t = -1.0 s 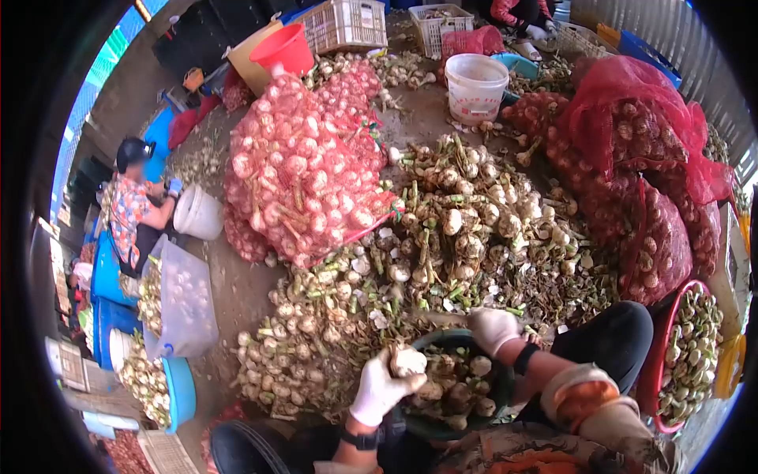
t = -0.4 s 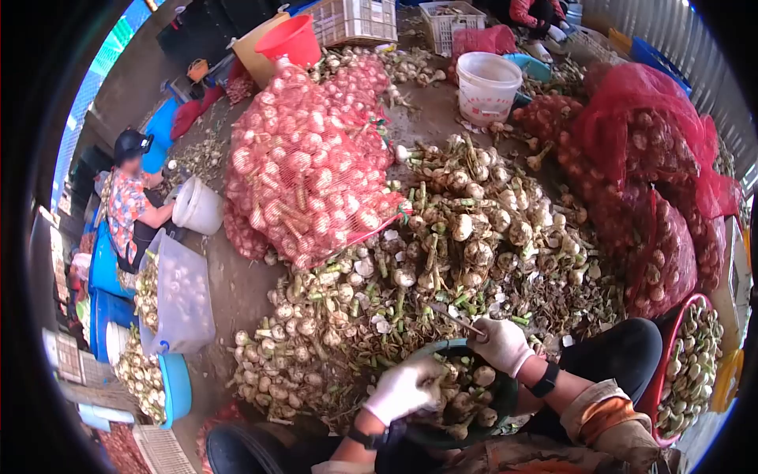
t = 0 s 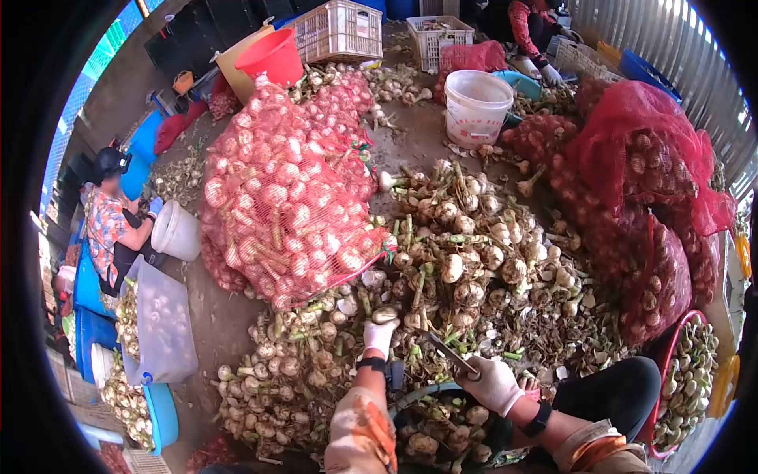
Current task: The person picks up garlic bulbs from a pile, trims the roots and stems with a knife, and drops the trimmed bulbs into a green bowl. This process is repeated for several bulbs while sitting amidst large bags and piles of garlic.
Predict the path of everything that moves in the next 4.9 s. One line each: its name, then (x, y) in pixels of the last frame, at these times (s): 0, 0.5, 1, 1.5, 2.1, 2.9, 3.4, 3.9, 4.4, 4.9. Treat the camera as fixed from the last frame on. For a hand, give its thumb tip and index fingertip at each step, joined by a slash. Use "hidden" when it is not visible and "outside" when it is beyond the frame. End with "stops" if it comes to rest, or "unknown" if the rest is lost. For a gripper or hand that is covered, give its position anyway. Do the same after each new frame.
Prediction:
broad-bladed knife: (448, 353) (411, 407) (397, 436) (404, 417) (460, 350) (448, 353) (402, 438) (414, 403) (450, 358) (450, 337)
garlic bulb: (384, 315) (388, 397) (385, 415) (402, 439) hidden hidden hidden hidden hidden hidden
garlic bulb: hidden hidden hidden hidden hidden (433, 413) (396, 415) (415, 431) hidden hidden
garlic bulb: hidden hidden hidden hidden hidden hidden hidden hidden (410, 329) (413, 383)
left hand: (398, 321)/(389, 317) (405, 421)/(403, 403) (386, 430)/(381, 409) (420, 447)/(413, 435) (423, 316)/(412, 303) (436, 422)/(425, 394) (381, 403)/(404, 410) (425, 440)/(422, 426) (417, 343)/(407, 328) (416, 386)/(416, 368)
right hand: (459, 380)/(463, 375) (445, 409)/(446, 403) (438, 425)/(436, 417) (432, 419)/(433, 411) (472, 372)/(477, 362) (444, 399)/(435, 388) (443, 431)/(439, 423) (434, 413)/(441, 405) (467, 383)/(472, 377) (440, 375)/(444, 363)

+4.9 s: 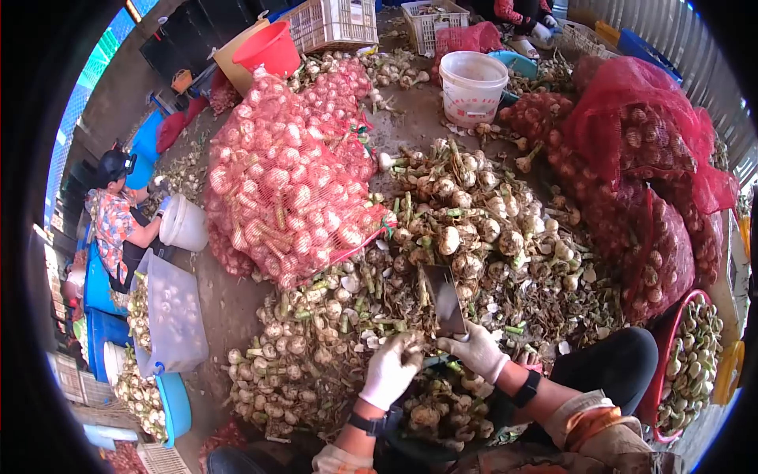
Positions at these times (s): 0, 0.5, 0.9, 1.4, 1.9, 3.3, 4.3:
broad-bladed knife: (447, 306) (433, 333) (401, 390) (415, 376) (443, 329) (407, 334) (402, 393)
garlic bulb: (412, 352) (408, 373) (392, 373) (414, 397) hidden hidden hidden
garlic bulb: hidden hidden hidden hidden hidden (396, 351) (396, 373)
left hand: (415, 356)/(414, 337) (419, 385)/(409, 366) (375, 372)/(400, 384) (414, 408)/(415, 401) (401, 306)/(391, 289) (422, 399)/(408, 384) (398, 380)/(399, 366)
right hand: (438, 344)/(442, 333) (426, 383)/(418, 374) (436, 388)/(438, 376) (439, 382)/(440, 375) (456, 359)/(466, 349) (414, 373)/(420, 358) (435, 388)/(434, 376)

